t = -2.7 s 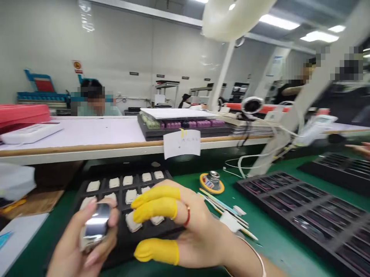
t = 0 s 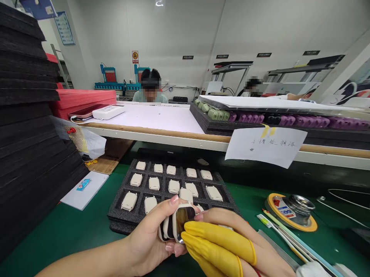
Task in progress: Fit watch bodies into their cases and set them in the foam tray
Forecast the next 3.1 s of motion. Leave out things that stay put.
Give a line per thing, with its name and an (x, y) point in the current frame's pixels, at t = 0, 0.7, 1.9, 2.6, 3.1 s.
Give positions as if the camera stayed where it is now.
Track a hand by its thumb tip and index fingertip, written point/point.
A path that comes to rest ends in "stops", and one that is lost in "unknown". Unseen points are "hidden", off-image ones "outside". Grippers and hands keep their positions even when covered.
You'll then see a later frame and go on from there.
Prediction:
cream smartwatch body with black screen: (168, 226) (169, 219) (171, 227) (169, 226) (174, 228)
left hand: (179, 193)/(192, 214) (184, 196)/(187, 206) (182, 192)/(202, 217) (181, 190)/(197, 219) (183, 196)/(189, 214)
right hand: (199, 245)/(185, 230) (187, 234)/(188, 201) (229, 200)/(227, 200) (210, 236)/(205, 222) (181, 237)/(184, 208)

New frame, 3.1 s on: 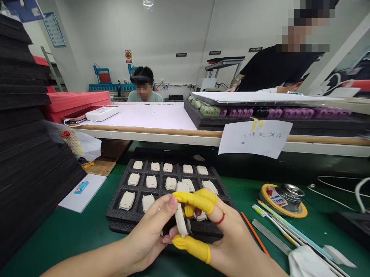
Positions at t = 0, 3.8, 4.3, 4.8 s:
cream smartwatch body with black screen: (169, 223) (187, 245) (175, 215) (172, 211)
left hand: (176, 192)/(184, 209) (192, 208)/(203, 243) (174, 188)/(189, 210) (171, 184)/(187, 206)
right hand: (175, 231)/(177, 203) (358, 81)/(349, 83) unknown

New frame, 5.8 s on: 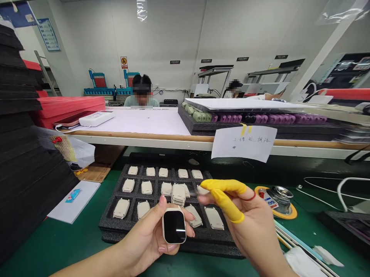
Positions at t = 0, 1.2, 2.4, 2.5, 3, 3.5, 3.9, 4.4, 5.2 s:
cream smartwatch body with black screen: (174, 226) (172, 226) (179, 219) (180, 216) (180, 189) hidden hidden hidden hidden
stack of cream watch bodies: (178, 195) (178, 195) (178, 195) (178, 195) (178, 196) (174, 195) (149, 167) hidden hidden
left hand: (168, 194)/(192, 219) (169, 193)/(187, 217) (174, 197)/(175, 214) (173, 195)/(177, 212) (188, 238)/(181, 242) (182, 244)/(178, 243) (186, 255)/(174, 244) (187, 253)/(176, 243) (185, 252)/(174, 244)
right hand: (211, 191)/(211, 186) (188, 260)/(172, 240) (179, 234)/(171, 206) (181, 229)/(172, 202) (180, 196)/(178, 181) (181, 203)/(174, 193) (147, 170)/(148, 164) unknown

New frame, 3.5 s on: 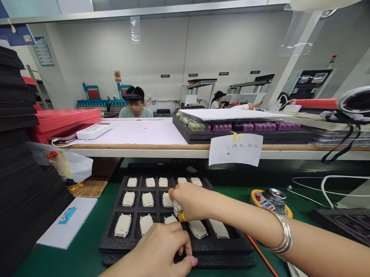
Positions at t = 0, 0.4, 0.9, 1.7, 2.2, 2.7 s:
stack of cream watch bodies: (177, 206) (149, 178) hidden hidden hidden hidden
left hand: (191, 261)/(187, 260) (196, 273)/(182, 262) (197, 271)/(184, 261) (194, 270)/(183, 262) (192, 265)/(182, 260) (190, 260)/(183, 258)
right hand: (186, 215)/(177, 205) (147, 182)/(148, 175) unknown

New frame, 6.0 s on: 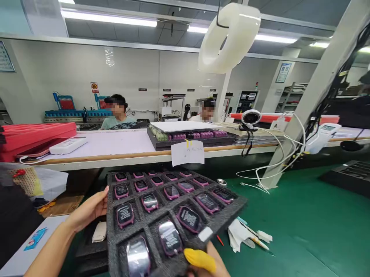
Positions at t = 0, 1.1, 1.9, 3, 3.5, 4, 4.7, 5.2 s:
black foam tray of purple watches: (165, 212) (144, 203) (148, 231) (144, 231) stops
left hand: (113, 188)/(121, 190) (99, 193)/(107, 194) (82, 231)/(84, 216) (119, 204)/(119, 191) (111, 206)/(110, 194) (102, 217)/(105, 200) (116, 239)/(122, 206) (101, 234)/(105, 206)

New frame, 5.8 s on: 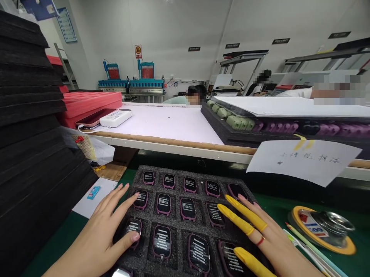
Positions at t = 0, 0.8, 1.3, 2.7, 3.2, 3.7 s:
black foam tray of purple watches: (186, 233) (186, 233) (186, 233) (186, 233) (180, 240) (186, 217)
left hand: (134, 227)/(138, 195) outside/(195, 252) outside/(206, 252) outside/(188, 253) unknown
right hand: (238, 247)/(229, 210) (273, 259)/(259, 217) outside/(294, 235) outside outside outside/(291, 243)

